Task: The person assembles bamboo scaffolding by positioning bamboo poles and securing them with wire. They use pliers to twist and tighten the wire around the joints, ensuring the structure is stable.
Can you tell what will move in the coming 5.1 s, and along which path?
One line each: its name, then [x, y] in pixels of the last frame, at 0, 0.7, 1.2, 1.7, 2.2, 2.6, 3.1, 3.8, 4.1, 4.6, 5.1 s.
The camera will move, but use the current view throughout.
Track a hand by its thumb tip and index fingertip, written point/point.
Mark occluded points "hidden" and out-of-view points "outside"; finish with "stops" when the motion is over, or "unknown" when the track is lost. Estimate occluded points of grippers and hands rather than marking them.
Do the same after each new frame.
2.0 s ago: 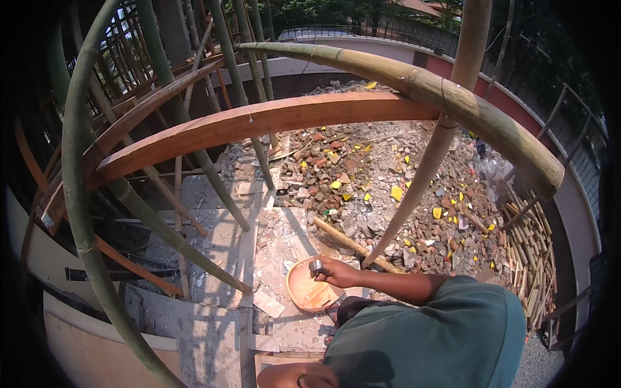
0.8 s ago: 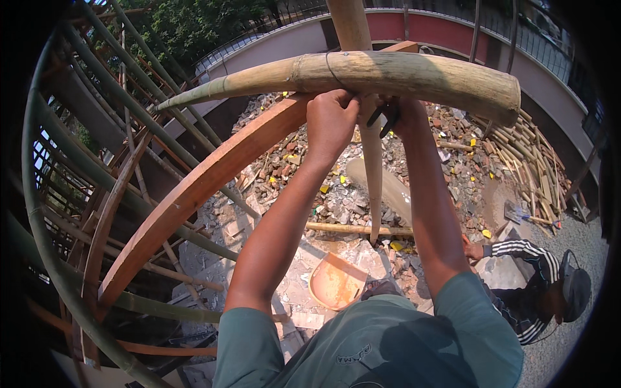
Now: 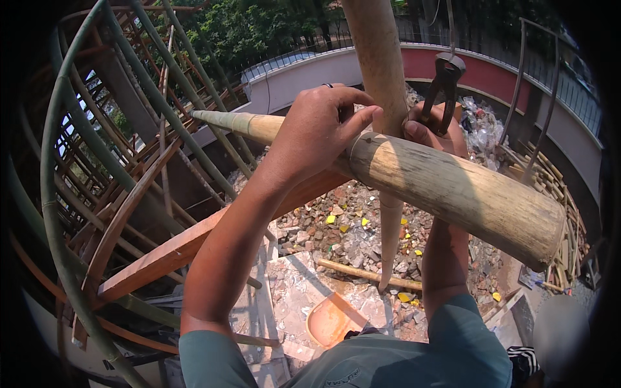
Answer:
dark metal pincer pliers: [443, 89] [413, 108] [416, 127] [405, 125] [382, 128] [417, 132] [436, 233] [312, 375] outside outside outside
left hand: [375, 112]/[369, 108] [363, 109]/[355, 119] [366, 116]/[358, 120] [362, 126]/[369, 129] [360, 122]/[361, 131] [363, 121]/[369, 120] [303, 271]/[306, 272] outside unknown
right hand: [408, 123]/[409, 125] [397, 139]/[396, 133] [410, 157]/[407, 156] [411, 144]/[405, 148] [411, 134]/[404, 143] [412, 132]/[403, 144] [423, 232]/[411, 231] [261, 386]/outside outside outside [115, 326]/[115, 320]

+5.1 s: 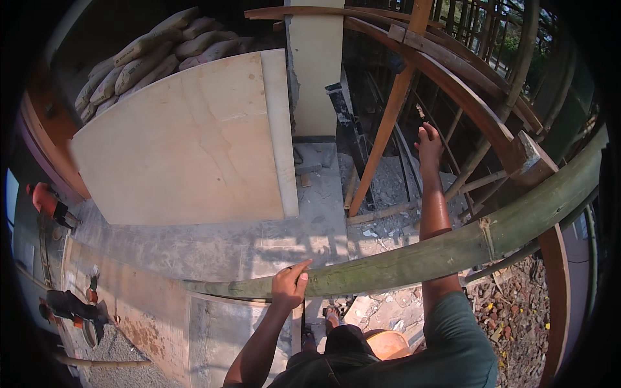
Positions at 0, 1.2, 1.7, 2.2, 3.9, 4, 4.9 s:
left hand: [311, 271]/[313, 260] [302, 279]/[306, 277] [303, 282]/[306, 277] [315, 269]/[317, 265] outside outside outside
right hand: [430, 131]/[434, 129] [402, 71]/[410, 74] [411, 75]/[409, 79] [430, 93]/[425, 88] outside outside outside

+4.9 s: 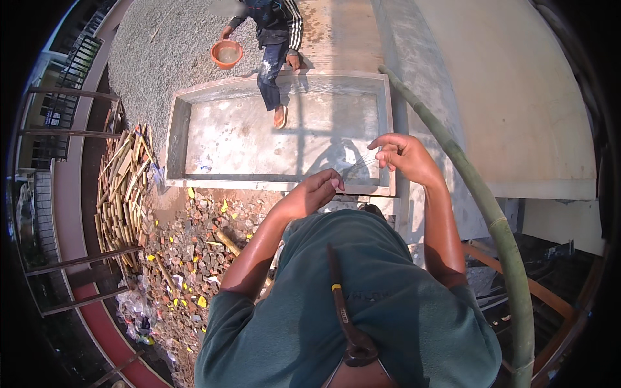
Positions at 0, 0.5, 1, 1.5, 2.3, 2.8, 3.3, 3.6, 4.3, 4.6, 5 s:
length of thin tie wire: [359, 165] [361, 168] [351, 161] [347, 165] [352, 164] [353, 162] [345, 179] [339, 174] [351, 176] [347, 171] [347, 168]
left hand: [338, 181]/[338, 194] [346, 183]/[343, 196] [346, 177]/[349, 182] [343, 169]/[346, 187] [348, 165]/[351, 182] [347, 173]/[346, 171] [337, 184]/[333, 185] [330, 176]/[330, 177] [341, 180]/[342, 199] stops
right hand: [378, 155]/[372, 151] [381, 156]/[374, 151] [367, 149]/[361, 140] [357, 137]/[345, 131] [360, 147]/[346, 154] [363, 141]/[355, 145] [364, 180]/[354, 176] [354, 182]/[349, 184] [358, 174]/[365, 176] [352, 158]/[356, 165] [352, 158]/[351, 158]

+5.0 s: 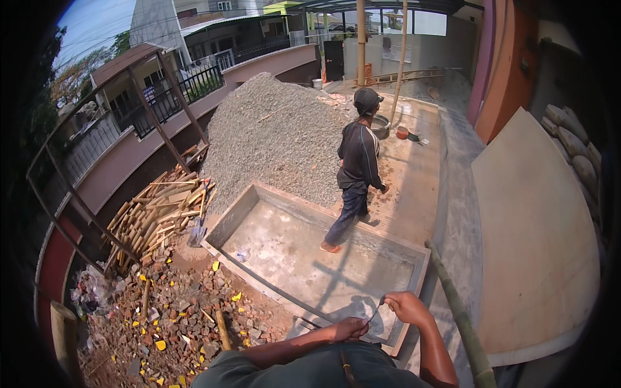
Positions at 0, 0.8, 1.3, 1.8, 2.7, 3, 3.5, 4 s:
length of thin tie wire: [375, 312] [435, 272] [394, 274] [341, 290] [328, 213] [321, 215] [354, 307] [379, 300]
left hand: [368, 320]/[360, 333] [390, 289]/[381, 294] [358, 273]/[350, 278] [324, 251]/[317, 258] [324, 243]/[325, 256] [318, 223]/[331, 233] [346, 309]/[342, 305] [347, 313]/[342, 324]
right hand: [383, 306]/[381, 306] [483, 262]/[478, 264] [429, 282]/[429, 284] [365, 335]/[364, 340] [432, 263]/[443, 252] [359, 280]/[354, 282] [362, 313]/[362, 311] [403, 289]/[401, 293]

